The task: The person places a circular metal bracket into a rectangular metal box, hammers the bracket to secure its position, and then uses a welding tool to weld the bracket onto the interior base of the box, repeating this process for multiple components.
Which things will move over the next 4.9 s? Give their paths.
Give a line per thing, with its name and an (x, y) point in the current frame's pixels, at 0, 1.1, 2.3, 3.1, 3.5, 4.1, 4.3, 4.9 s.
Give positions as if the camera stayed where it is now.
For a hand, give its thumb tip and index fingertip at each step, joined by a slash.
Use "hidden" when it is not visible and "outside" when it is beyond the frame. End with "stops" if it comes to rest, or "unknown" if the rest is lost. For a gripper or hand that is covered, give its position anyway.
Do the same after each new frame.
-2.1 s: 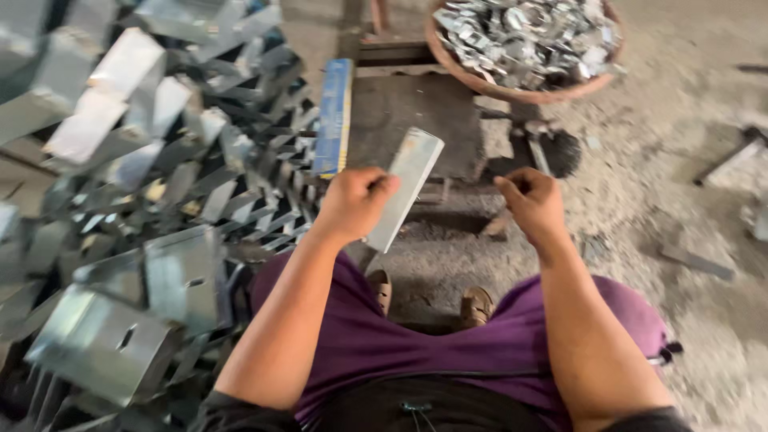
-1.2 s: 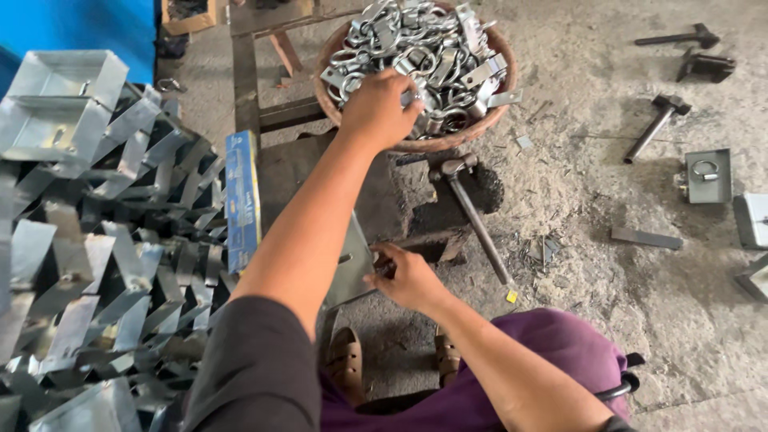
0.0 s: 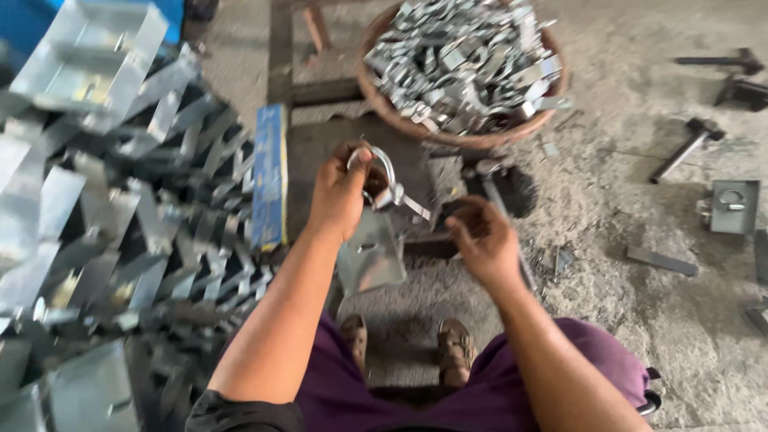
rectangular slotted metal box: (371, 252) (410, 225) (375, 179) (387, 172) (384, 170) (375, 168) stops
metal ring bracket: (384, 182) (386, 211) (362, 186) (373, 171) (373, 170) (364, 165) stops
steel-handled hammer: (494, 198) (554, 290) (500, 197) (488, 214) stops
welding electrode holder with rod: (652, 390) hidden hidden (685, 407) (619, 364) (488, 280) (479, 281) (463, 282)
left hand: (365, 153)/(371, 156) (386, 184)/(385, 181) (375, 226)/(362, 209) (368, 169)/(365, 165) (364, 167)/(363, 160) (357, 164)/(355, 159) stops
right hand: (451, 222)/(461, 203) (514, 288)/(511, 269) (519, 223)/(536, 195) (684, 351)/(666, 342) unknown

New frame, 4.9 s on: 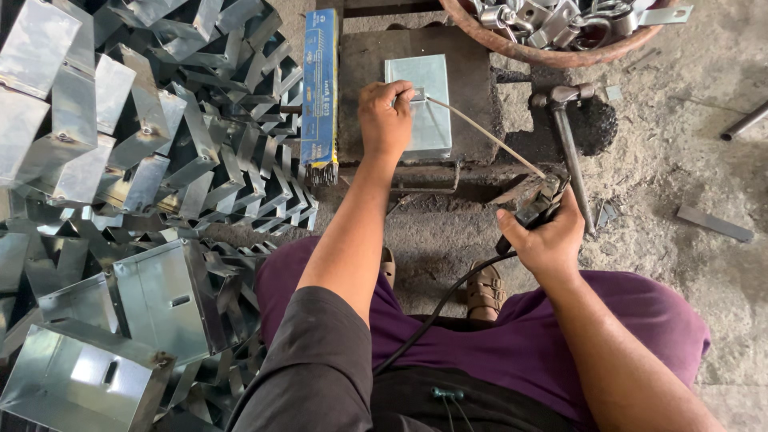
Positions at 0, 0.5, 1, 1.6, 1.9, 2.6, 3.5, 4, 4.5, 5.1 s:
rectangular slotted metal box: (419, 104) (417, 102) (423, 85) (421, 86) (423, 96) (416, 107) (403, 132) (423, 136) (419, 138) (428, 124)
metal ring bracket: (418, 96) (416, 95) (419, 88) (424, 79) hidden hidden (402, 124) (422, 119) (420, 132) hidden
welding electrode holder with rod: (536, 211) (531, 208) (540, 200) (535, 196) (529, 197) (544, 200) (574, 210) (600, 219) (590, 216) (557, 199)
left hand: (410, 93)/(408, 86) (407, 90)/(408, 82) (402, 73)/(405, 67) (408, 77)/(408, 69) (406, 86)/(408, 83) (404, 92)/(401, 89) (432, 163)/(374, 139) (374, 177)/(440, 177) (373, 175)/(365, 104) (372, 167)/(367, 96)
right hand: (501, 210)/(531, 190) (498, 208)/(529, 198) (504, 206)/(535, 196) (500, 198)/(531, 184) (494, 201)/(523, 187) (507, 198)/(535, 190) (547, 201)/(577, 195) (582, 202)/(611, 199) (565, 209)/(591, 192) (532, 205)/(555, 184)

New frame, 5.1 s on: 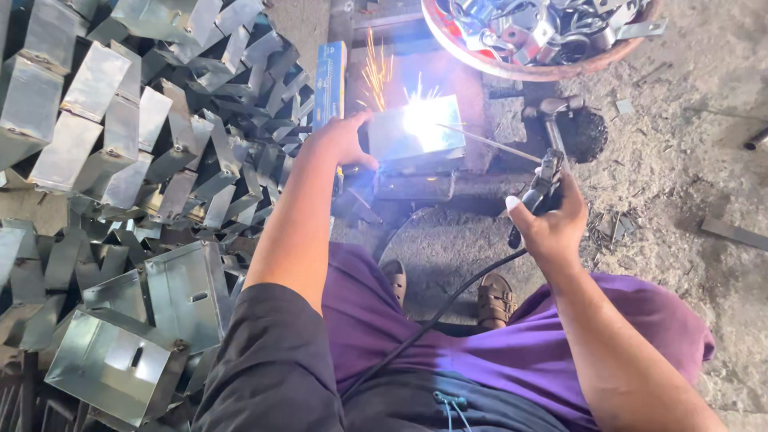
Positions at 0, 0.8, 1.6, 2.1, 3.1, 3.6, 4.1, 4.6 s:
rectangular slotted metal box: (416, 130) (418, 130) (420, 127) (398, 143) stops
welding electrode holder with rod: (539, 192) (543, 192) (544, 189) (488, 231) (449, 232) stops
left hand: (372, 172)/(368, 109) (373, 171)/(368, 109) (376, 168)/(370, 105) (465, 262)/(462, 231) (496, 257)/(493, 234) (499, 254)/(497, 230) stops
right hand: (515, 198)/(538, 178) (520, 197)/(540, 176) (520, 194)/(541, 173) (473, 246)/(496, 209) (410, 265)/(400, 229) stops

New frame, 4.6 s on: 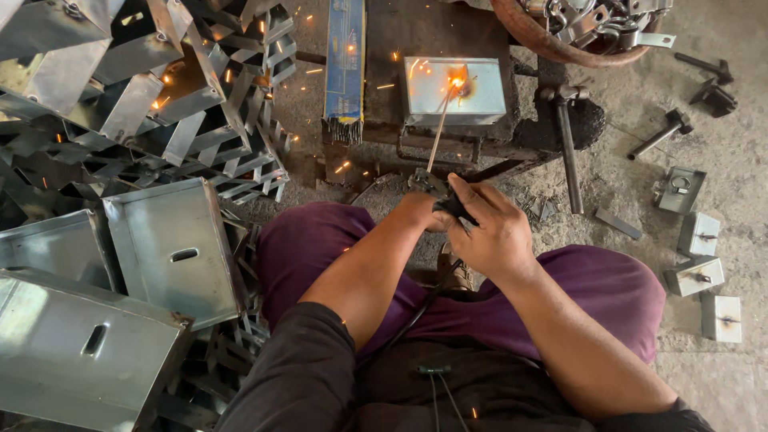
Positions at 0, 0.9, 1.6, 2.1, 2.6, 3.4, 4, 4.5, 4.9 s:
rectangular slotted metal box: (454, 91) (454, 91) (454, 91) (454, 91) (433, 110) (698, 265) hidden hidden hidden
metal ring bracket: (455, 83) (455, 83) (455, 83) (455, 83) (442, 105) outside hidden hidden hidden
welding electrode holder with rod: (446, 197) (447, 193) (668, 185) (593, 333) (558, 364) (603, 338) stops
rectangular slotted metal box: (84, 353) (84, 353) (84, 353) (84, 353) (84, 353) (84, 353) (84, 353) outside outside
left hand: (447, 231)/(443, 209) (445, 231)/(441, 208) (453, 177)/(447, 162) (378, 136)/(387, 30) (368, 135)/(385, 53) (687, 287)/(719, 248) (164, 131)/(130, 127) outside outside
right hand: (440, 215)/(452, 174) (443, 210)/(458, 169) (690, 170)/(664, 163) (575, 319)/(563, 315) (553, 349)/(541, 351) (612, 330)/(603, 325) (536, 189)/(524, 185) (484, 174)/(484, 172) (482, 174)/(481, 173)

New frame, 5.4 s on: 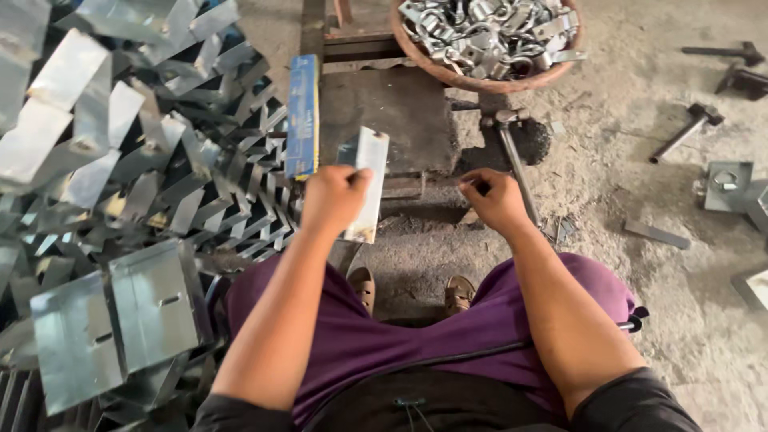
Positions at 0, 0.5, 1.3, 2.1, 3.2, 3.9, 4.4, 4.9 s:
steel-handled hammer: (512, 162) (512, 162) (512, 162) (512, 132) (607, 179) (449, 163) (491, 137) (476, 104)
rectangular slotted metal box: (364, 185) (388, 185) (388, 185) (394, 170) (409, 172) (410, 168) (401, 178) (380, 125)
metal ring bracket: hidden hidden (476, 52) (388, 146) (404, 153) (399, 152) (399, 158) (399, 129)
left hand: (366, 176)/(358, 189) (425, 139)/(405, 139) (476, 51)/(466, 35) (386, 125)/(386, 123) (405, 130)/(403, 126) (389, 137)/(385, 129) (395, 141)/(395, 122) (362, 117)/(365, 109)
right hand: (464, 186)/(466, 180) (457, 189)/(457, 180) (469, 186)/(468, 181) (517, 168)/(526, 156) (499, 191)/(507, 171) (456, 198)/(456, 180) (508, 178)/(520, 163) (483, 165)/(486, 143)

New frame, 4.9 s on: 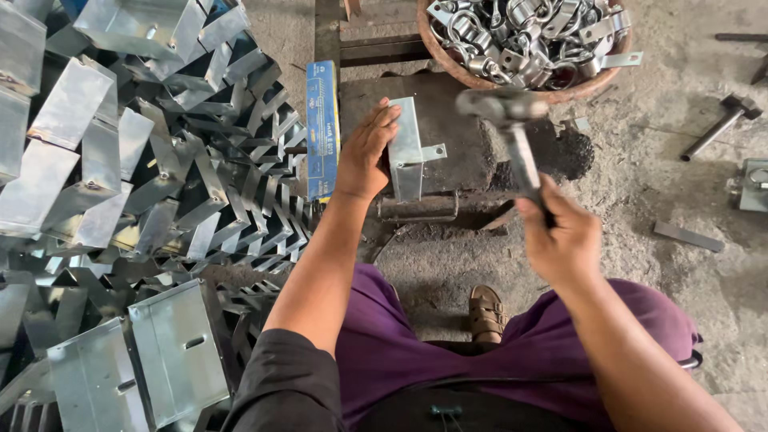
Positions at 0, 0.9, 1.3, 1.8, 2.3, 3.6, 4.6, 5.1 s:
steel-handled hammer: (520, 146) (548, 162) (552, 180) stops
welding electrode holder with rod: (695, 353) (695, 353) (705, 336) (723, 303) (752, 253) (513, 216) stops
metal ring bracket: (426, 154) (397, 153) (393, 139) (406, 141) (404, 139) (399, 142) stops
left hand: (385, 140)/(390, 134) (410, 200)/(399, 185) (387, 133)/(389, 132) (399, 137)/(395, 131) (389, 137)/(394, 129) (389, 137)/(388, 134) stops
right hand: (520, 203)/(523, 176) (551, 199)/(559, 177) (657, 205)/(672, 187) (678, 344)/(706, 345) (747, 194)/outside (478, 226)/(505, 207) stops

